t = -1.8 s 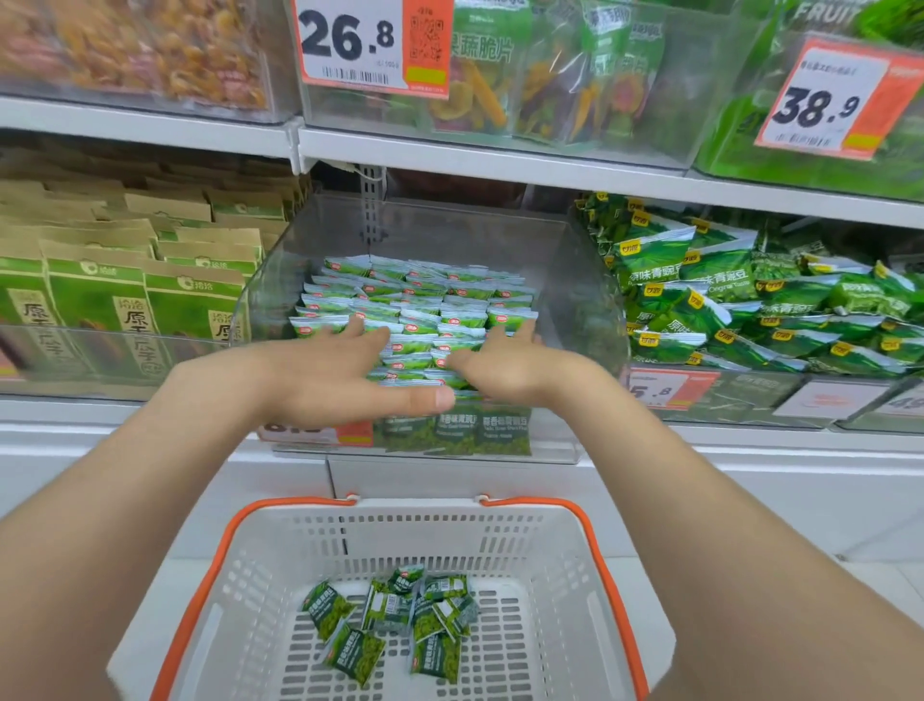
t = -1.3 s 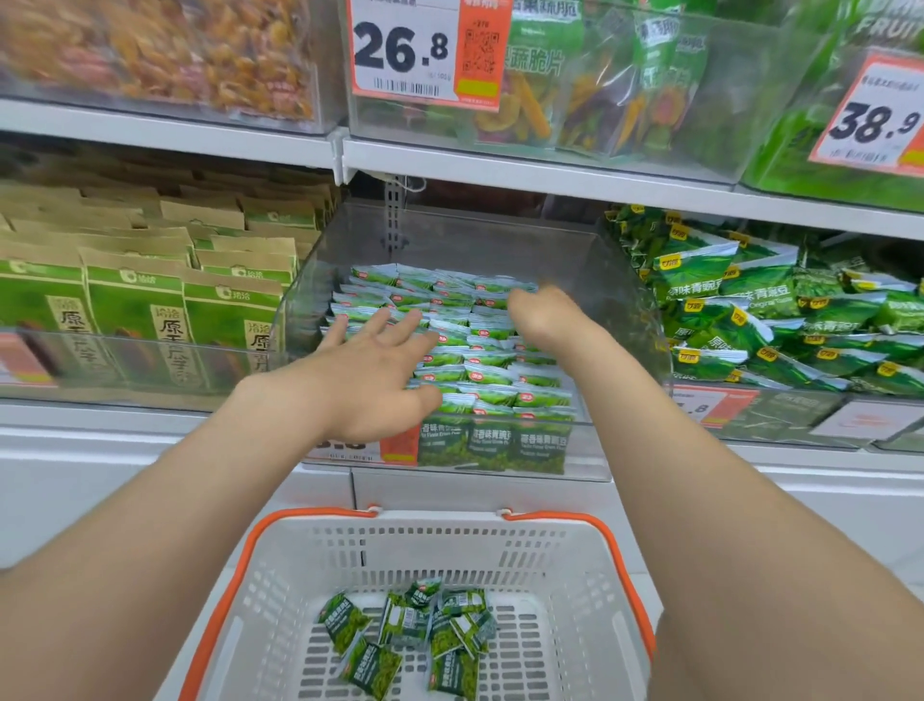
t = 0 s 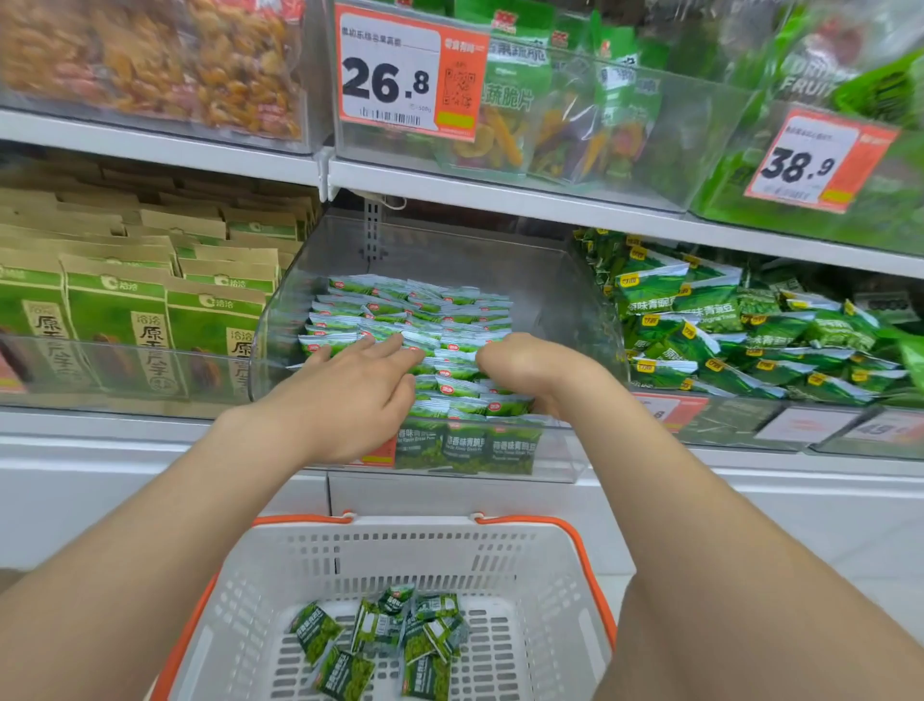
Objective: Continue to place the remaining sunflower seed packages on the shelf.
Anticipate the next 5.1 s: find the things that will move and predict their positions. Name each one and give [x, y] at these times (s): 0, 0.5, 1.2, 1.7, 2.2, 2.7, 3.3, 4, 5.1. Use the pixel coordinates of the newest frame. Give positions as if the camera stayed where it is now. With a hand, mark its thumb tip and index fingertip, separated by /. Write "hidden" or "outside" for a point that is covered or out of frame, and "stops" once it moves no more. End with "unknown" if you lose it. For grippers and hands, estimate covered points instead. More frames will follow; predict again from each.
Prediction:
small green snack packet: [344, 674] [344, 674] [333, 660] [391, 697] [493, 532] [550, 367] [523, 314] [517, 308] [528, 326]
left hand: [413, 374]/[425, 347] [449, 509]/[421, 514] outside/[382, 672] [393, 682]/[395, 664] [468, 503]/[492, 541] [496, 411]/[481, 384] [495, 395]/[473, 362] [494, 391]/[479, 357] [324, 666]/[342, 614]
right hand: [494, 358]/[491, 371] [476, 498]/[486, 494] [503, 629]/[508, 645] [493, 614]/[497, 626] [501, 550]/[513, 525] [542, 360]/[547, 353] [554, 311]/[544, 281] [541, 325]/[536, 301] [432, 591]/[433, 601]

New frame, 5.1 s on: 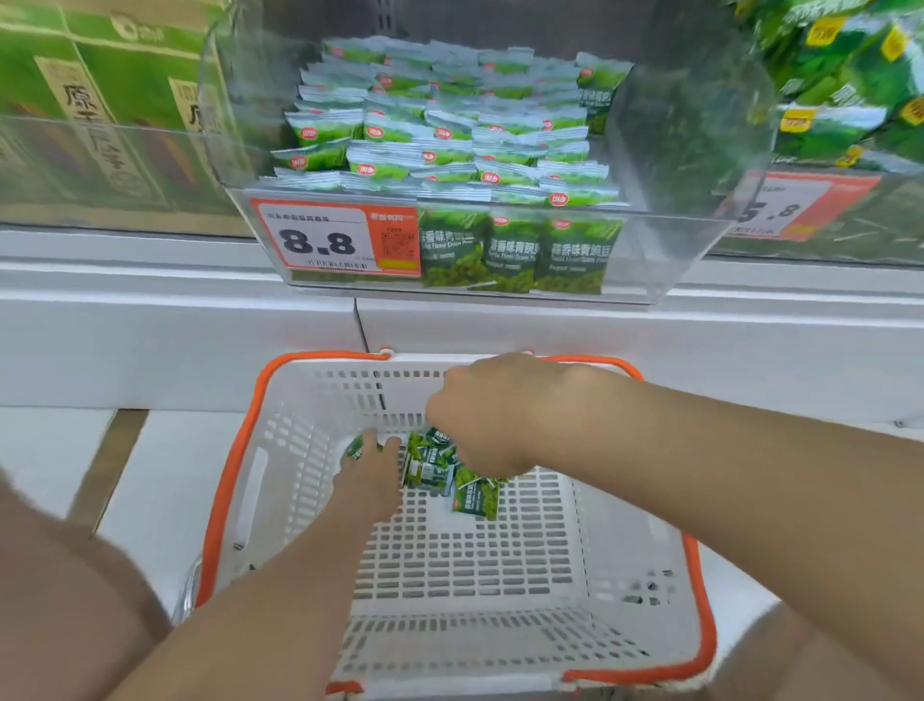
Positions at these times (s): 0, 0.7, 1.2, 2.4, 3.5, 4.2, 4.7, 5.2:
small green snack packet: [357, 448] [449, 426] [535, 364] [600, 80] [587, 64] [604, 90] stops
small green snack packet: [427, 471] [427, 471] [427, 471] [427, 471] [427, 471] [427, 471] [438, 475] [462, 471]
left hand: [379, 485]/[392, 445] [453, 433]/[447, 421] [524, 326]/[558, 350] [546, 143]/[520, 143] [541, 149]/[526, 129] [509, 390]/[479, 412] [426, 481]/[427, 454] [441, 462]/[454, 452]
right hand: [474, 419]/[474, 426] [506, 383]/[478, 385] [550, 369]/[533, 337] [656, 91]/[635, 58] [604, 95]/[613, 65] [586, 438]/[595, 440] [544, 415]/[546, 420] [563, 395]/[542, 402]

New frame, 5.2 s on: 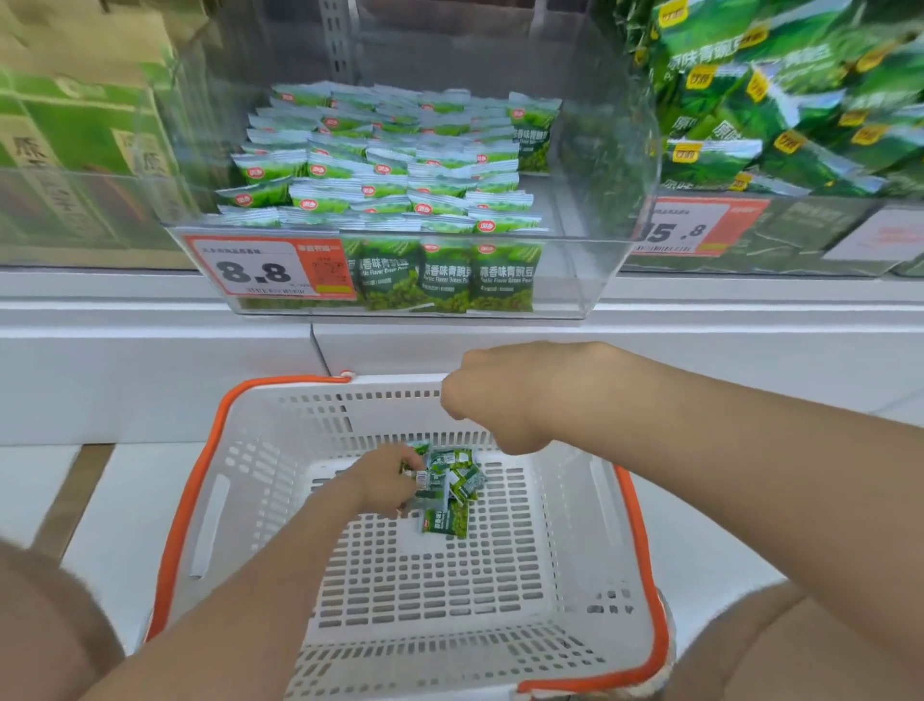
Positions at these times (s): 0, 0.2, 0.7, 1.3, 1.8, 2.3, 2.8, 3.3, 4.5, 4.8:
small green snack packet: [429, 487] [462, 463] [503, 321] [551, 88] [553, 103] [556, 118] [558, 133] stops
small green snack packet: [466, 483] [466, 483] [466, 483] [466, 483] [466, 483] [466, 483] [466, 483] [466, 483] [515, 422] [510, 371]
left hand: [407, 480]/[420, 469] [433, 447]/[462, 445] [489, 350]/[495, 354] [443, 160]/[427, 172] [461, 188]/[439, 187] [459, 189]/[438, 194] [431, 164]/[431, 176] [457, 461]/[447, 473] [523, 436]/[514, 416] [547, 404]/[516, 374]
right hand: [506, 407]/[488, 414] [532, 438]/[484, 425] [492, 317]/[509, 307] [586, 108]/[570, 74] [548, 117]/[531, 83] [537, 131]/[535, 93] [512, 262]/[515, 275] [527, 457]/[528, 463] [547, 404]/[555, 396] [514, 397]/[559, 373]

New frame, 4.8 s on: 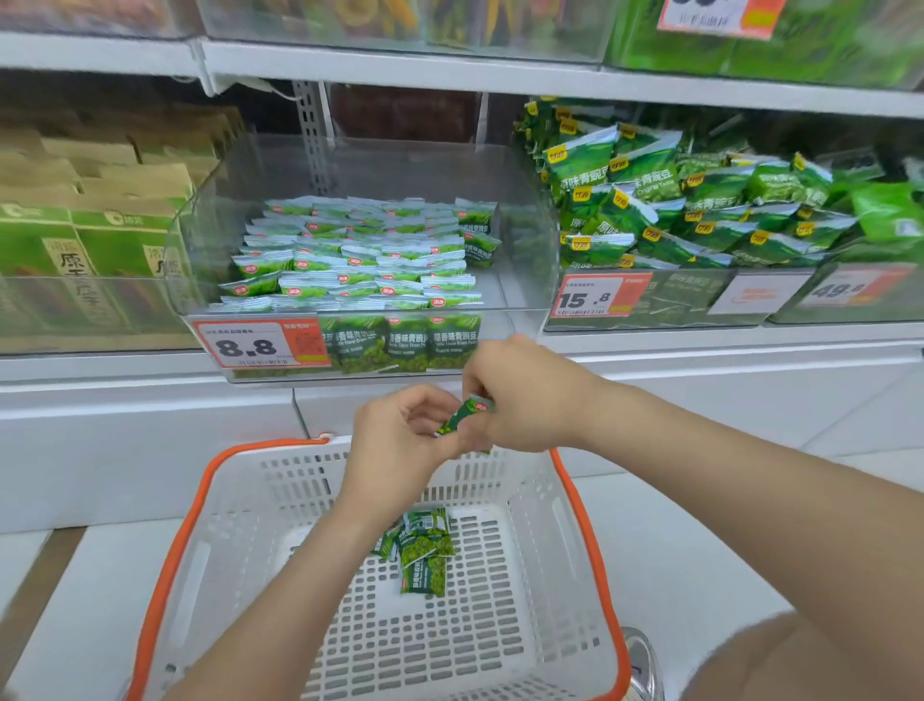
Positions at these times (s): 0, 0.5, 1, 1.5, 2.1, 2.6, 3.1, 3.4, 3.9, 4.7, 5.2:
small green snack packet: [463, 416] [488, 222] hidden hidden hidden [482, 245] stops
small green snack packet: [426, 522] [426, 522] [426, 522] [426, 522] [426, 522] [426, 522] [426, 522] [429, 529] [461, 506] [461, 302] [476, 209]
left hand: [492, 439]/[465, 417] [410, 274]/[406, 267] [416, 285]/[417, 273] [412, 284]/[414, 273] [412, 274]/[409, 264] [441, 458]/[443, 457] [404, 557]/[445, 518] [409, 574]/[426, 530] [460, 488]/[461, 495] [410, 295]/[435, 253] [420, 284]/[416, 275]
right hand: [465, 435]/[500, 413] [512, 236]/[513, 224] [492, 229]/[479, 209] [489, 221]/[479, 205] [460, 209]/[468, 208] [503, 496]/[510, 499] [476, 482]/[475, 487] [475, 477]/[476, 484] [498, 446]/[491, 452] [443, 313]/[473, 302] [500, 229]/[499, 201]

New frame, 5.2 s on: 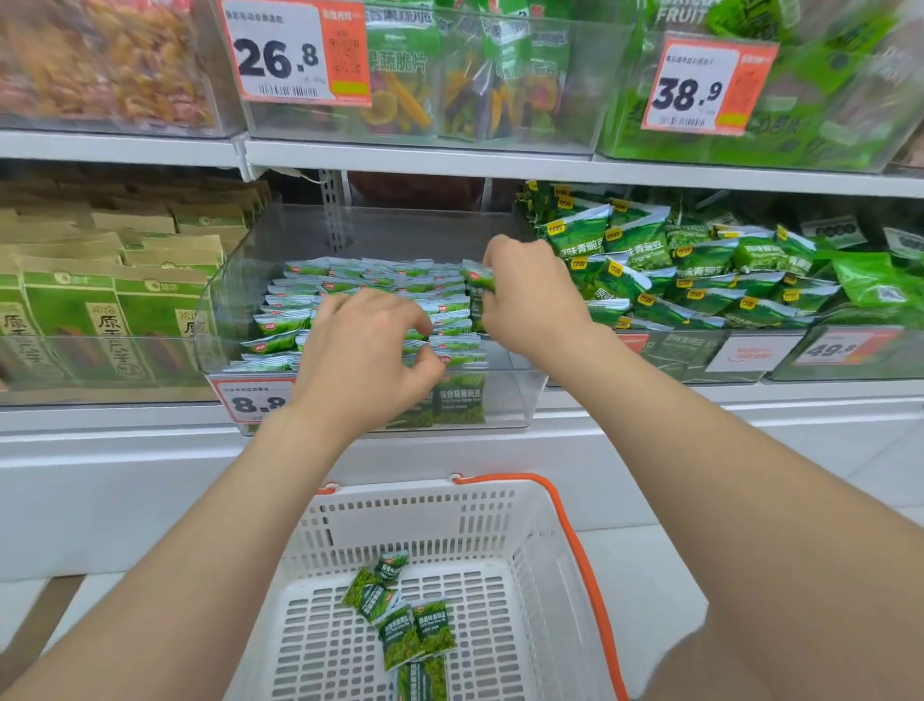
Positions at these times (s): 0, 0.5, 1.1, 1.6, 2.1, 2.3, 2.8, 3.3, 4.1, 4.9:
small green snack packet: [481, 279] hidden hidden [488, 317] [488, 317] [488, 317] [488, 317] [488, 317] hidden hidden
small green snack packet: [400, 636] [400, 636] [400, 636] [400, 636] [400, 636] [413, 636] [482, 550] [498, 480] [477, 299] [467, 293]
left hand: [427, 349]/[424, 339] [424, 349]/[421, 342] [429, 367]/[425, 334] [461, 534]/[450, 538] [380, 660]/[410, 600] [379, 675]/[400, 622] [485, 574]/[478, 514] [495, 509]/[467, 465] [432, 356]/[422, 379] [429, 365]/[424, 380]
right hand: [503, 297]/[501, 272] [493, 296]/[477, 272] [489, 299]/[482, 301] [517, 548]/[522, 564] [481, 551]/[477, 560] [476, 547]/[475, 559] [481, 493]/[488, 492] [482, 484]/[499, 445] [517, 309]/[498, 302] [498, 298]/[483, 283]

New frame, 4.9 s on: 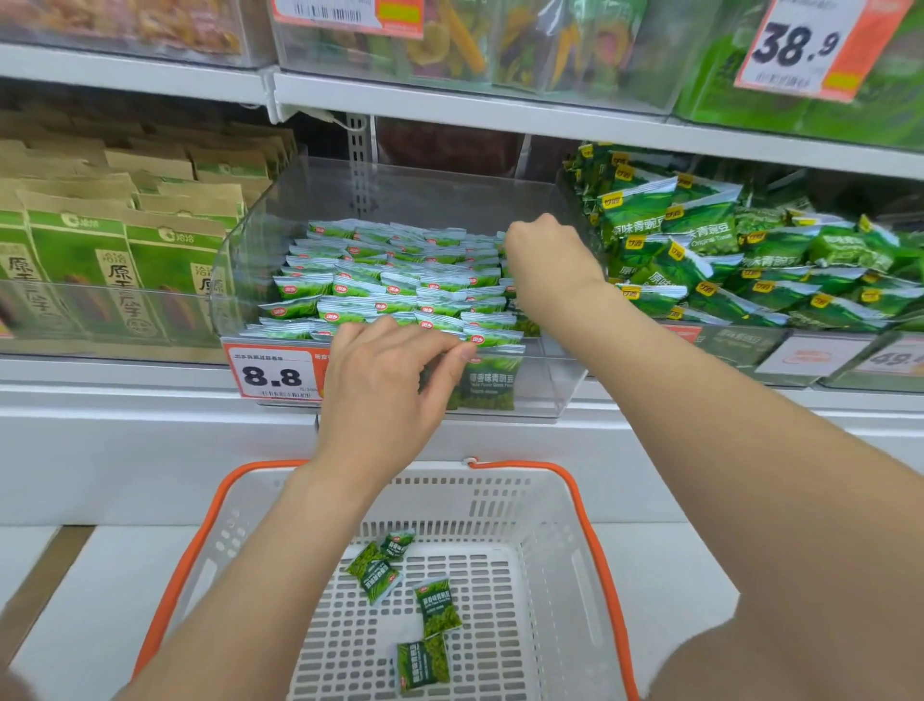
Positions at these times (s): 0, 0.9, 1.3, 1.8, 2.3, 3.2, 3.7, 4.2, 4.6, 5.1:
small green snack packet: [510, 267] [525, 305] [525, 305] [525, 305] [525, 305] hidden hidden hidden hidden hidden
small green snack packet: [422, 663] [422, 663] [433, 662] [498, 551] [518, 450] [518, 331] [518, 293] [524, 300] [530, 306] [530, 306]
left hand: [466, 344]/[458, 360] [416, 688]/[432, 636] [413, 678]/[413, 645] [483, 552]/[461, 545] [515, 446]/[482, 396] [435, 385]/[441, 358] [434, 385]/[440, 358] [435, 383]/[445, 372] [455, 566]/[457, 574] [401, 637]/[457, 604]
right hand: [542, 276]/[526, 258] [513, 568]/[529, 582] [500, 558]/[512, 567] [509, 517]/[503, 506] [495, 440]/[503, 412] [535, 301]/[516, 293] [546, 279]/[522, 260] [535, 348]/[526, 368] [526, 555]/[534, 569] [517, 551]/[515, 564]

